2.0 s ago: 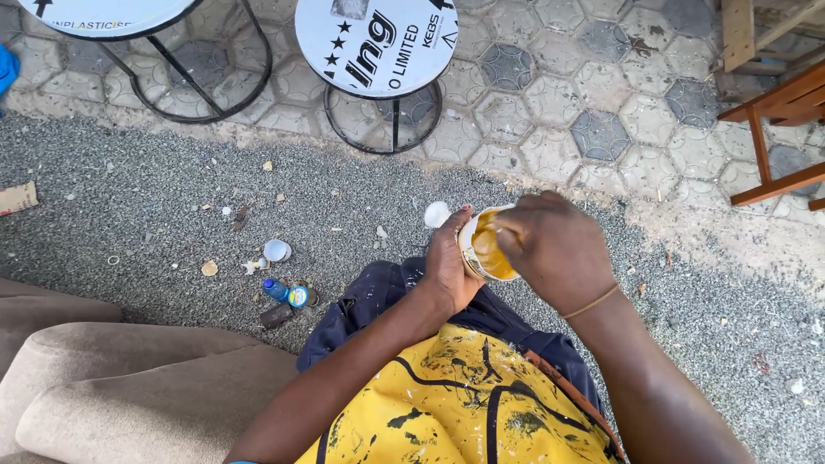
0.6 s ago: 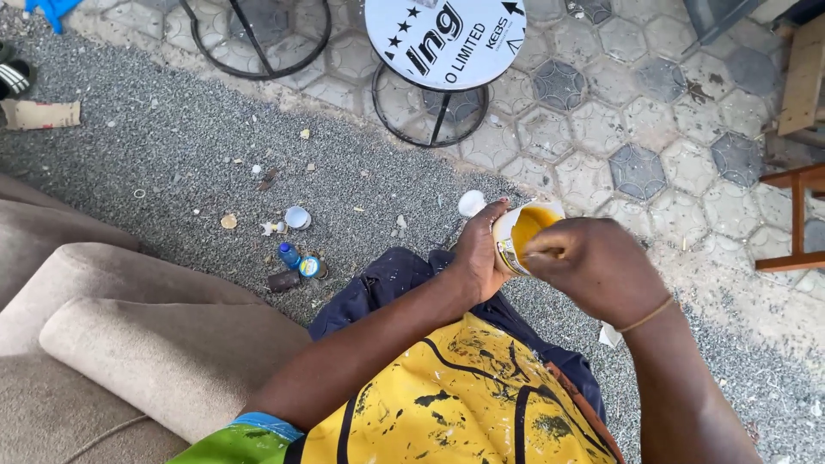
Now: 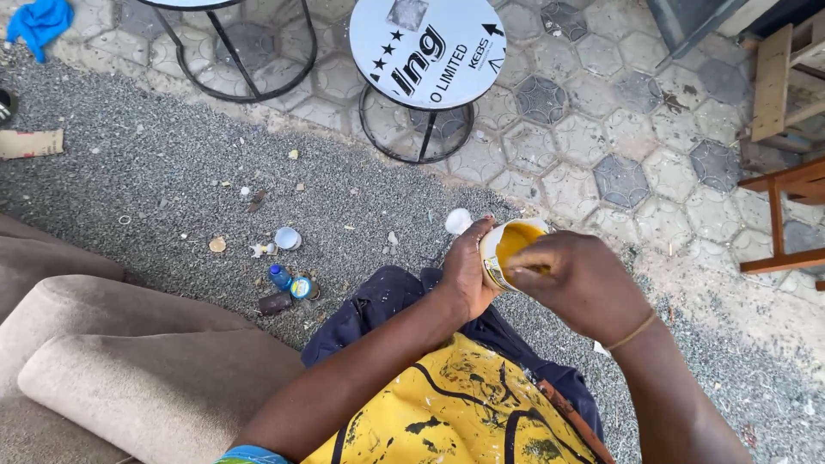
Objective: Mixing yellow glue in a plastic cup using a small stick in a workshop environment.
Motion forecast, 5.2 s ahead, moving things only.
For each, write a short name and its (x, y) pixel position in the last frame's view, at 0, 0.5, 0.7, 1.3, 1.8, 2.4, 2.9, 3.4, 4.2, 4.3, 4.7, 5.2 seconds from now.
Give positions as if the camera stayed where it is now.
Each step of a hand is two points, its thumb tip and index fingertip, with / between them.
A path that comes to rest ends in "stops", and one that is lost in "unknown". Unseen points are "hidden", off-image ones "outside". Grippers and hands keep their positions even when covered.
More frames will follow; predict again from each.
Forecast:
small white stirring stick: (528, 268) (536, 253) (524, 231) (525, 262) (530, 264) (532, 271) (532, 244) (518, 263) (529, 256) (529, 274) (522, 247) (524, 276)
right hand: (529, 246)/(531, 254) (537, 255)/(539, 265) (537, 237)/(532, 230) (536, 264)/(523, 266) (537, 267)/(531, 265) (526, 268)/(524, 274) (535, 242)/(535, 250) (513, 260)/(501, 265) (534, 256)/(543, 269) (510, 276)/(513, 283) (524, 247)/(517, 248) (530, 282)/(522, 281)

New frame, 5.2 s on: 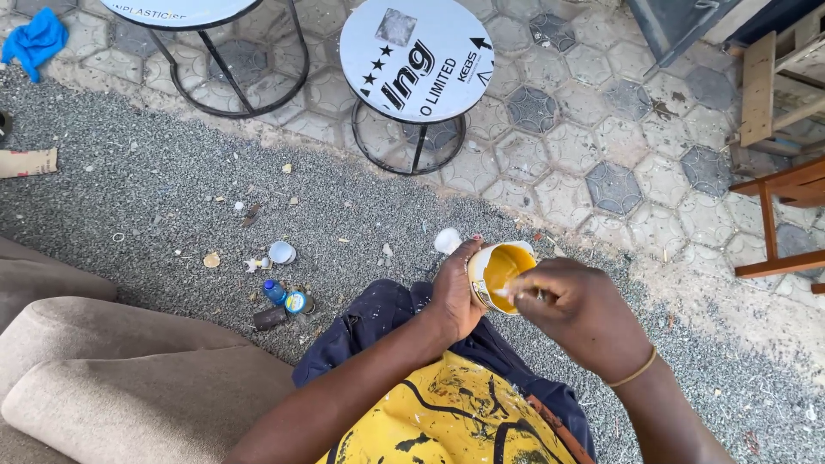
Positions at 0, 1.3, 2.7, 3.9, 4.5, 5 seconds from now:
small white stirring stick: (509, 291) (525, 277) (519, 299) (516, 288) (523, 258) (523, 267)
right hand: (515, 297)/(508, 297) (535, 278)/(531, 274) (500, 302)/(508, 314) (491, 298)/(502, 310) (540, 272)/(534, 263) (538, 279)/(537, 268)

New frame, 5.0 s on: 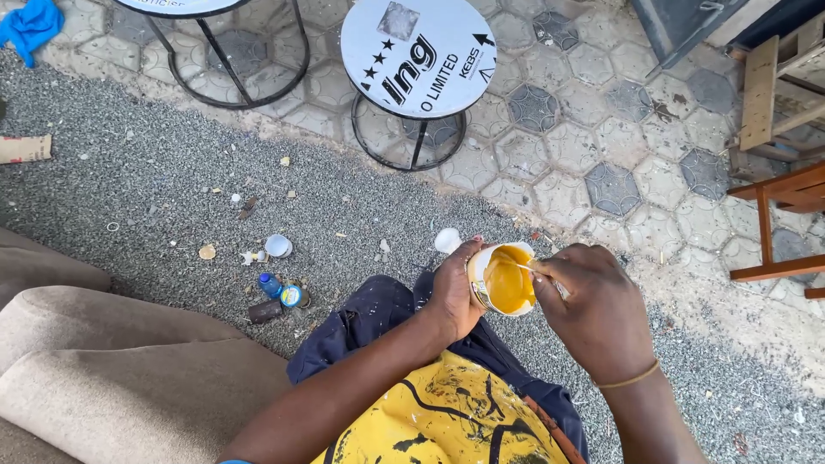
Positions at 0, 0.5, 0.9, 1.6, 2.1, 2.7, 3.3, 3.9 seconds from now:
small white stirring stick: (523, 267) (516, 260) (515, 305) (507, 260) (510, 294) (511, 296) (509, 295) (507, 276)
right hand: (537, 280)/(537, 269) (522, 271)/(519, 267) (500, 298)/(506, 304) (506, 267)/(505, 260) (495, 295)/(491, 292) (493, 297)/(489, 294) (498, 300)/(491, 291) (520, 281)/(509, 269)

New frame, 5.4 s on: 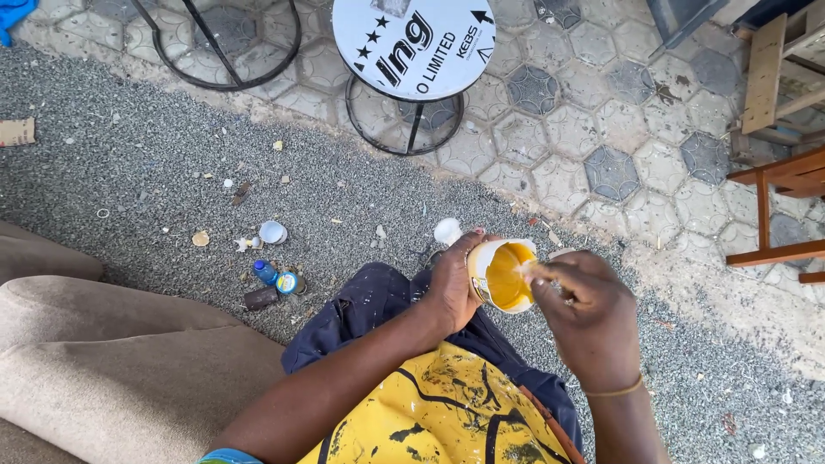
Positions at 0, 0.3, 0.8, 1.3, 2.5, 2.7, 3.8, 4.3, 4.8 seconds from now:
small white stirring stick: (523, 268) (526, 269) (532, 270) (506, 267) (518, 263) (509, 287) (521, 256) (509, 253) (514, 275)
right hand: (535, 277)/(536, 272) (531, 277)/(531, 277) (543, 278)/(538, 273) (507, 271)/(502, 269) (507, 266)/(504, 260) (499, 284)/(492, 278) (523, 263)/(531, 256) (515, 258)/(508, 250) (529, 279)/(515, 272)

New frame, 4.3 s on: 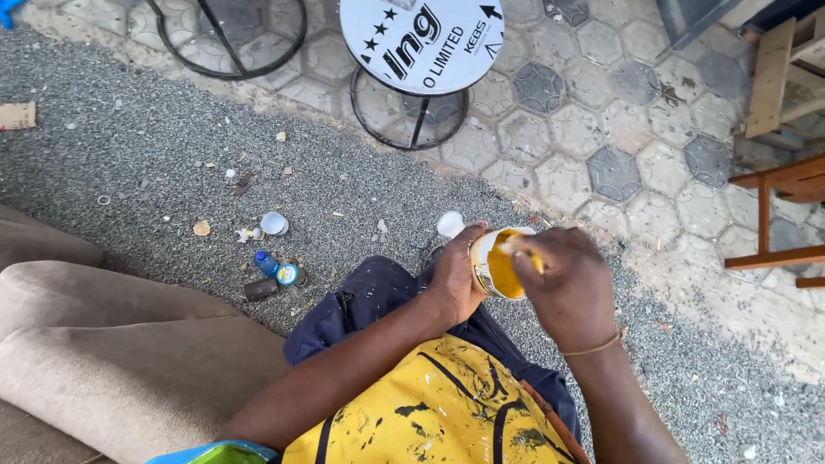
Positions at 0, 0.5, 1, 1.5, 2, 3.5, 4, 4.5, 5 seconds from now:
small white stirring stick: (513, 247) (517, 269) (519, 273) (532, 269) (538, 266) (525, 267) (525, 274) (577, 265) (583, 266)
left hand: (482, 227)/(493, 237) (477, 224)/(495, 231) (476, 223)/(496, 229) (478, 222)/(498, 227) (474, 219)/(494, 220) (480, 226)/(502, 230) (478, 228)/(494, 229) stops
right hand: (518, 252)/(511, 244) (532, 273)/(519, 266) (538, 278)/(524, 269) (550, 276)/(545, 267) (564, 282)/(567, 270) (538, 270)/(538, 263) (545, 277)/(545, 260) (617, 273)/(635, 265) (624, 273)/(642, 265)

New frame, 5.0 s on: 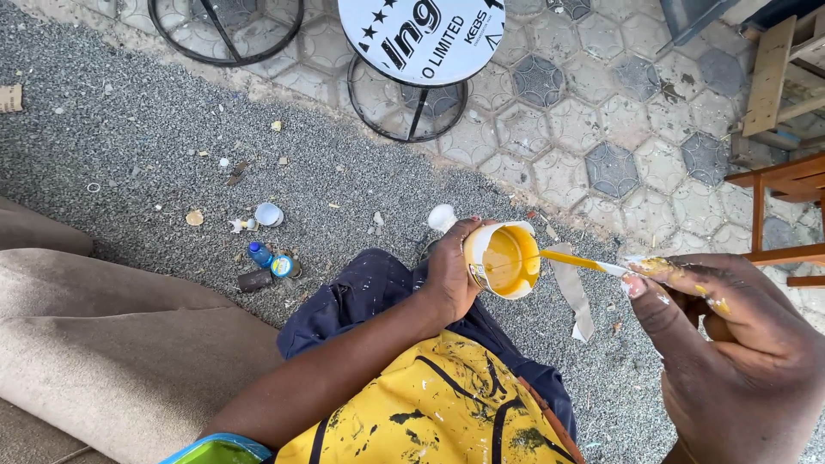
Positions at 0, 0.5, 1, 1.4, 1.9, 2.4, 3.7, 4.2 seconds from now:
small white stirring stick: (589, 263) (565, 258) (530, 258) (522, 288) (528, 276) (535, 252) (524, 257) (522, 257)
right hand: (631, 271)/(650, 263) (602, 273)/(607, 255) (540, 262)/(539, 255) (506, 297)/(505, 288) (524, 281)/(515, 276) (539, 259)/(541, 251) (534, 259)/(539, 253) (534, 269)/(537, 251)

